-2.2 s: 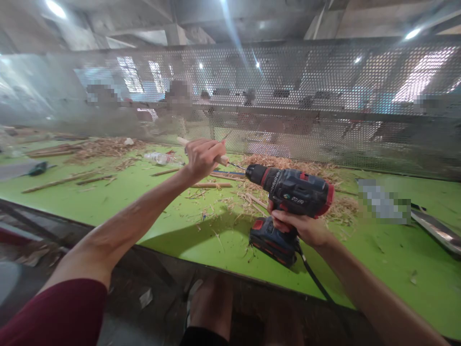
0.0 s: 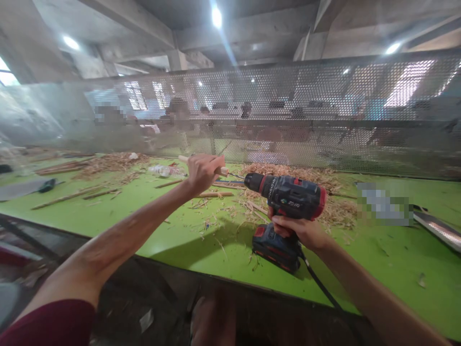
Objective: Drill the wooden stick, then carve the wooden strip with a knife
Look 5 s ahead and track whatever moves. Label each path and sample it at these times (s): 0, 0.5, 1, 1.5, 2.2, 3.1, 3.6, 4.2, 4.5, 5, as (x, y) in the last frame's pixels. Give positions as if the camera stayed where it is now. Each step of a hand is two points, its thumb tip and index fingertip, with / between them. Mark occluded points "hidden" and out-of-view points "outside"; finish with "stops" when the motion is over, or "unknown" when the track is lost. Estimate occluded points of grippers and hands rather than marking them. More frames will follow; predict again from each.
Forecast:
left hand: (224, 160)/(219, 169) (221, 161)/(219, 170) (224, 163)/(219, 171) (221, 164)/(219, 171) (219, 164)/(216, 172) (218, 164)/(218, 173) stops

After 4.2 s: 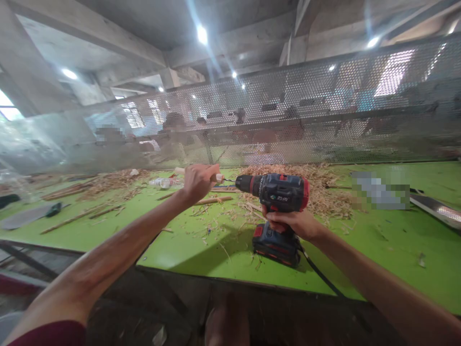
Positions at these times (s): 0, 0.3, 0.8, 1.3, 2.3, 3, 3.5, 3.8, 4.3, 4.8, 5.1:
round wooden stick: (199, 175) (199, 174) (198, 176) (199, 175) (199, 174) (209, 176) (205, 175) (204, 175) (202, 180) stops
left hand: (215, 171)/(214, 179) (215, 172)/(214, 180) (213, 173)/(213, 181) (214, 172)/(213, 180) (189, 235)/(192, 234) (189, 241)/(193, 239) (170, 202)/(172, 200) (179, 161)/(180, 169) (175, 155)/(180, 177) (185, 159)/(181, 178) (210, 186)/(199, 184)

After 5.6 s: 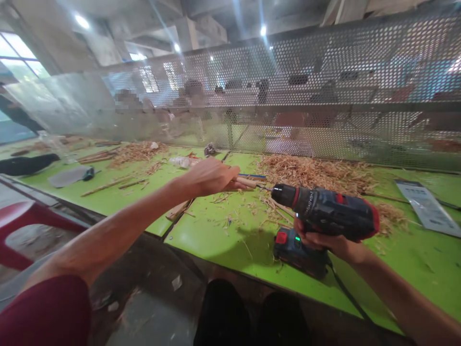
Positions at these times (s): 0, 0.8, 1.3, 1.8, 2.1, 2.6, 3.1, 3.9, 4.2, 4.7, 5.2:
left hand: (244, 186)/(228, 179) (244, 185)/(227, 179) (244, 183)/(227, 180) (247, 185)/(228, 181) (248, 184)/(229, 181) (246, 185)/(229, 181) (249, 186)/(231, 182) (249, 188)/(232, 183) (252, 188)/(232, 182) stops

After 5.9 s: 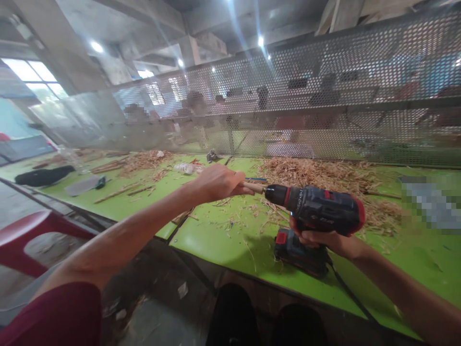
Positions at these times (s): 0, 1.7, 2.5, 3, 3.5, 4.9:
black and red cordless drill: (317, 215) (329, 202) (333, 204) (334, 203) (339, 203) (371, 184)
round wooden stick: (231, 181) (255, 158) (256, 159) (256, 158) (260, 157) (301, 135)
right hand: (300, 233)/(293, 231) (307, 213)/(315, 226) (308, 214)/(319, 231) (308, 216)/(305, 217) (312, 214)/(316, 225) (341, 194)/(341, 188)

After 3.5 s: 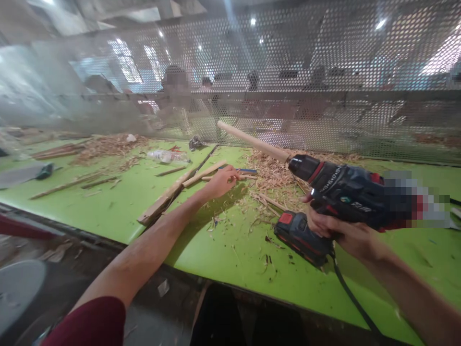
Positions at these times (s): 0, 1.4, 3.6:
black and red cordless drill: (347, 200) (385, 178) (400, 178)
round wooden stick: (254, 141) (310, 115) (314, 114)
left hand: (236, 179)/(240, 181) (251, 185)/(251, 185) (188, 164)/(189, 172)
right hand: (315, 212)/(317, 225) (349, 189)/(347, 182) (357, 192)/(361, 183)

